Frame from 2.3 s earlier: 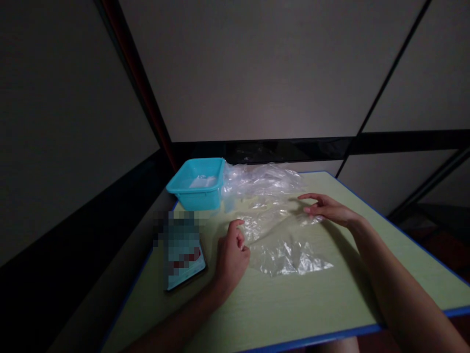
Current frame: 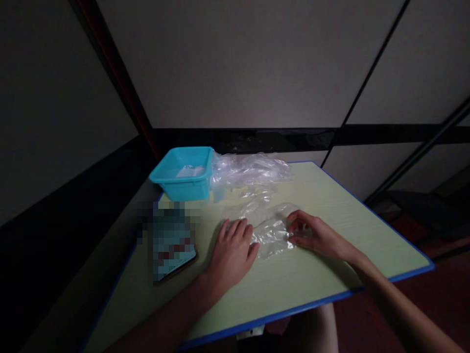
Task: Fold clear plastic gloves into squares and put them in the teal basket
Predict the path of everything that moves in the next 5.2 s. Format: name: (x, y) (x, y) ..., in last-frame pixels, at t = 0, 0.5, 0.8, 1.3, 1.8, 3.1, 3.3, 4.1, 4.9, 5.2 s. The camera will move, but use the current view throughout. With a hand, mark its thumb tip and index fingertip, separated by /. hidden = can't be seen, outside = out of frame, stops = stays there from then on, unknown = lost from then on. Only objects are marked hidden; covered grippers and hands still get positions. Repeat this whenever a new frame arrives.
clear plastic glove: (268, 231) (272, 231) (275, 231) (274, 229) (271, 227) (273, 237) (275, 237) (272, 246) (270, 243) (268, 239)
left hand: (257, 243)/(254, 230) (258, 244)/(254, 231) (258, 245)/(255, 227) (269, 260)/(270, 256) (264, 243)/(268, 248) (267, 250)/(267, 255) (273, 262)/(269, 247) (263, 299)/(254, 253) (263, 298)/(254, 251) (302, 279)/(287, 237)
right hand: (292, 240)/(289, 224) (303, 234)/(297, 220) (317, 232)/(312, 220) (294, 254)/(292, 257) (281, 250)/(277, 245) (306, 253)/(296, 242) (299, 276)/(291, 256) (294, 281)/(295, 231) (307, 274)/(308, 224) (298, 276)/(297, 227)

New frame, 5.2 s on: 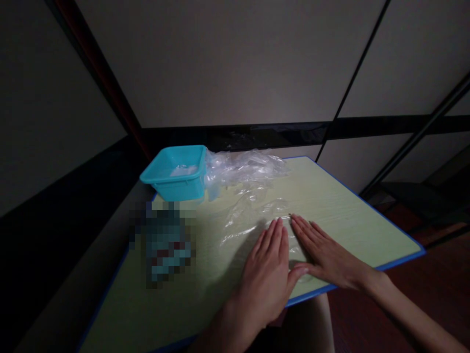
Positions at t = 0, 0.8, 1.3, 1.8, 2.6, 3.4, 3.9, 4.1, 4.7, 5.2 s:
clear plastic glove: (263, 233) (275, 233) (272, 242) (274, 255) (271, 254) (277, 254) (271, 252) (270, 253) (269, 252) (272, 247)
left hand: (296, 270)/(281, 230) (277, 251)/(268, 222) (257, 255)/(251, 223) (260, 275)/(257, 236) (248, 284)/(246, 241) (273, 230)/(261, 207) (252, 232)/(239, 210) (248, 232)/(236, 211) (248, 234)/(235, 210) (254, 227)/(239, 206)
right hand: (294, 268)/(291, 220) (293, 271)/(291, 221) (313, 280)/(307, 227) (268, 226)/(255, 203) (265, 220)/(254, 201) (268, 218)/(255, 202) (268, 218)/(255, 201) stops

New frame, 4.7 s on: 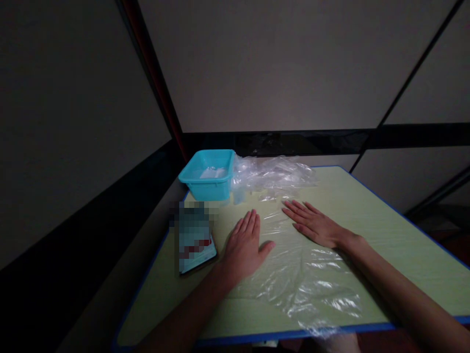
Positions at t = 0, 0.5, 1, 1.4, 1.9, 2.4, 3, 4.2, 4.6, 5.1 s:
clear plastic glove: (294, 267) (296, 262) (297, 262) (296, 264) (296, 263) (295, 263) (304, 264) (295, 256) (290, 257) (289, 256)
left hand: (272, 243)/(259, 217) (278, 238)/(263, 213) (277, 238)/(264, 214) (277, 237)/(264, 213) (278, 237)/(263, 213) (269, 238)/(251, 212) (307, 240)/(287, 213) unknown

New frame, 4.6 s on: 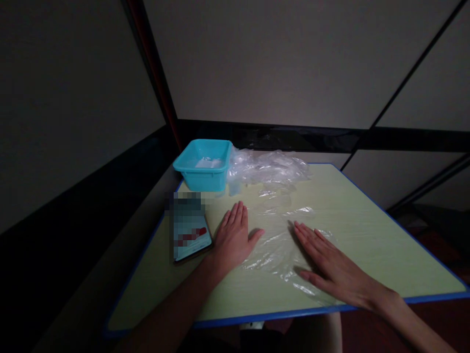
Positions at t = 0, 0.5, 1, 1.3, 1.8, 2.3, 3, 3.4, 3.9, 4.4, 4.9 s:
clear plastic glove: (283, 247) (281, 246) (283, 245) (291, 247) (288, 247) (280, 247) (284, 247) (284, 233) (312, 242) (294, 267) (287, 250)
left hand: (261, 230)/(246, 208) (261, 231)/(245, 209) (260, 231)/(246, 205) (305, 255)/(289, 219) (286, 254)/(276, 224) (250, 257)/(256, 233) (257, 271)/(267, 254) (244, 247)/(249, 248) (252, 247)/(259, 246) (266, 217)/(255, 221) (248, 211)/(247, 212)

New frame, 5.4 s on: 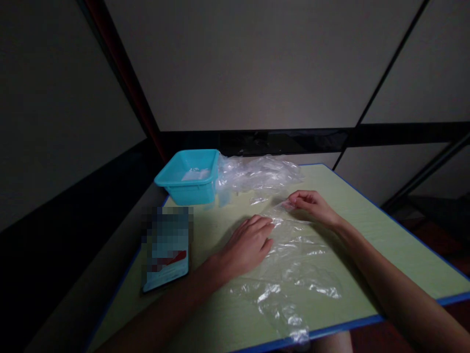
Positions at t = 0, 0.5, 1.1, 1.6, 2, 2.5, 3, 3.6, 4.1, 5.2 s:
left hand: (271, 241)/(278, 232) (265, 236)/(270, 228) (267, 239)/(274, 224) (266, 239)/(274, 223) (267, 240)/(274, 224) (268, 240)/(275, 226) (267, 240)/(274, 227) (267, 240)/(275, 228) (270, 229)/(279, 207) (292, 213)/(285, 195)
right hand: (289, 200)/(289, 204) (290, 229)/(283, 227) (291, 224)/(287, 228) (301, 210)/(296, 209) (294, 226)/(290, 226) (295, 226)/(292, 226) (303, 228)/(301, 225) (303, 215)/(297, 208) (296, 207)/(297, 199) (294, 213)/(293, 194)

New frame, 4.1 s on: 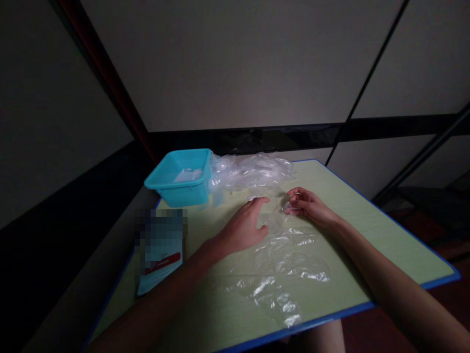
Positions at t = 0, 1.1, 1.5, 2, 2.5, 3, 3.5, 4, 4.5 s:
left hand: (264, 227)/(273, 205) (285, 210)/(278, 193) (284, 212)/(278, 189) (282, 216)/(276, 186) (290, 212)/(278, 187) stops
right hand: (290, 204)/(291, 196) (287, 210)/(287, 191) (287, 211)/(286, 191) (287, 213)/(285, 191) (290, 212)/(285, 192) (294, 213)/(287, 191) (299, 209)/(292, 188) (294, 212)/(290, 191) (295, 213)/(291, 191)

